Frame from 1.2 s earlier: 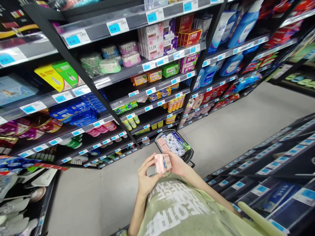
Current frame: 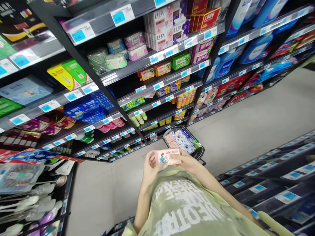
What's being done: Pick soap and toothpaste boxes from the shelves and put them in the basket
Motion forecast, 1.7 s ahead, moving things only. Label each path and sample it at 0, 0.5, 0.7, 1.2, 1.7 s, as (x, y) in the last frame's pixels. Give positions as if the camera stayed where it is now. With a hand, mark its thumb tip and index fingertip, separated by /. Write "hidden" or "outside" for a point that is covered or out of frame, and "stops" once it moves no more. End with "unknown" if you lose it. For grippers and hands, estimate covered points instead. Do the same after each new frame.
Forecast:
pink wrapped soap bar: (167, 157) (167, 161) (170, 161) (176, 153) (187, 144)
left hand: (163, 163)/(156, 151) (170, 172)/(166, 160) (172, 173)/(170, 159) (178, 164)/(175, 144) (184, 153)/(188, 134)

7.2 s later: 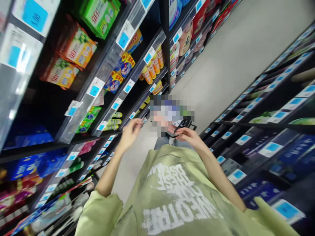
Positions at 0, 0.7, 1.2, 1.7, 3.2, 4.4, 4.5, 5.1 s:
pink wrapped soap bar: hidden hidden hidden hidden hidden (160, 114) (160, 114) (172, 126)
left hand: (141, 130)/(143, 125) (157, 138)/(156, 137) (156, 137)/(155, 137) (162, 117)/(162, 115) (165, 117)/(163, 117) (159, 115)/(158, 116) (158, 115)/(158, 116) (169, 127)/(169, 129)
right hand: (178, 136)/(177, 132) (172, 131)/(173, 130) unknown

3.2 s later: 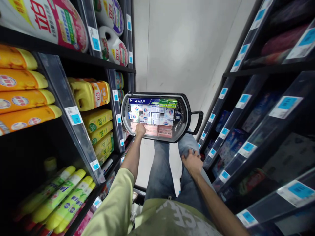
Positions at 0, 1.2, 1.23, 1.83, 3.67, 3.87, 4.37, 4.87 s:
pink wrapped soap bar: hidden (135, 129) (135, 129) (160, 150) outside outside hidden hidden
left hand: (147, 126)/(144, 124) (135, 133)/(136, 132) (134, 134)/(136, 133) (156, 156)/(158, 155) unknown
right hand: (184, 155)/(190, 152) (184, 154)/(188, 151) (184, 154)/(188, 151) (190, 171)/(192, 161) outside outside unknown

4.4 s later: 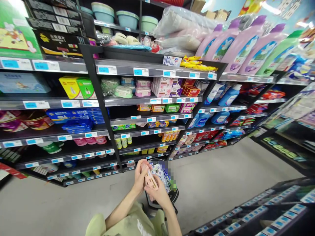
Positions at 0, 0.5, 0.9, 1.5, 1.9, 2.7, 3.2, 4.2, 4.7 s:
pink wrapped soap bar: (150, 178) (142, 176) (138, 179) (136, 180) (140, 178) (142, 178) (137, 178) (133, 177) (132, 176)
left hand: (149, 167)/(147, 161) (131, 175)/(134, 165) (117, 176)/(131, 166) (115, 168)/(129, 166) (130, 184)/(133, 162) (132, 171)/(136, 162) (127, 169)/(133, 161) (124, 167)/(128, 163) (124, 167)/(129, 163)
right hand: (146, 188)/(148, 176) (147, 189)/(152, 173) (144, 195)/(151, 175) (143, 195)/(148, 177) (151, 187)/(154, 176) (154, 175)/(145, 177) (148, 178)/(141, 179) (140, 192)/(145, 180) (140, 189)/(142, 184)

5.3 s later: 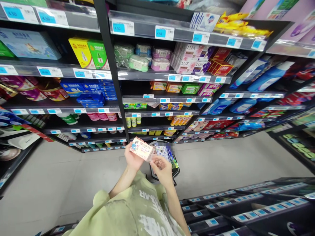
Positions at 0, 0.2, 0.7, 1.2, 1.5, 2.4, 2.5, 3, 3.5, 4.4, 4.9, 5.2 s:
pink wrapped soap bar: (142, 149) (142, 150) (142, 150) (144, 151) (142, 151) (141, 151) (141, 151) (141, 151) (140, 151) (145, 152) (150, 154) (148, 155)
left hand: (133, 141)/(136, 138) (132, 142)/(135, 137) (132, 143)/(135, 136) (134, 144)/(135, 137) (132, 143)/(135, 137) (132, 143)/(134, 136) (132, 143)/(134, 136) (132, 144)/(134, 137) (131, 144)/(133, 136) (136, 146)/(138, 137) (154, 163)/(151, 145) (157, 167)/(152, 149)
right hand: (151, 162)/(152, 159) (151, 161)/(152, 157) (153, 158)/(152, 162) (154, 158)/(154, 163) (152, 158)/(153, 163) (149, 161)/(149, 170) (149, 160)/(150, 170) (148, 161)/(150, 170) (149, 163)/(149, 170) (157, 156)/(153, 169) (164, 156)/(160, 166) (164, 156)/(160, 167)

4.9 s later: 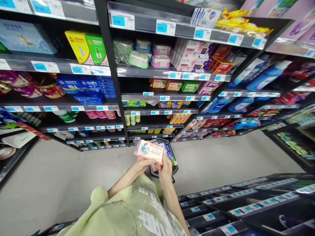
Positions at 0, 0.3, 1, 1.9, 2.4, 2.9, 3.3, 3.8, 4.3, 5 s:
pink wrapped soap bar: (150, 151) (149, 153) (149, 150) (147, 150) (145, 149) (143, 150) (143, 150) (145, 151) (147, 153) (147, 154)
right hand: (164, 154)/(160, 164) (164, 154)/(160, 165) (162, 155)/(161, 164) (159, 158)/(159, 164) (159, 154)/(159, 160) (156, 154)/(155, 159) (155, 154)/(155, 160) (158, 153)/(157, 160) (160, 153)/(158, 161) (161, 154)/(159, 165)

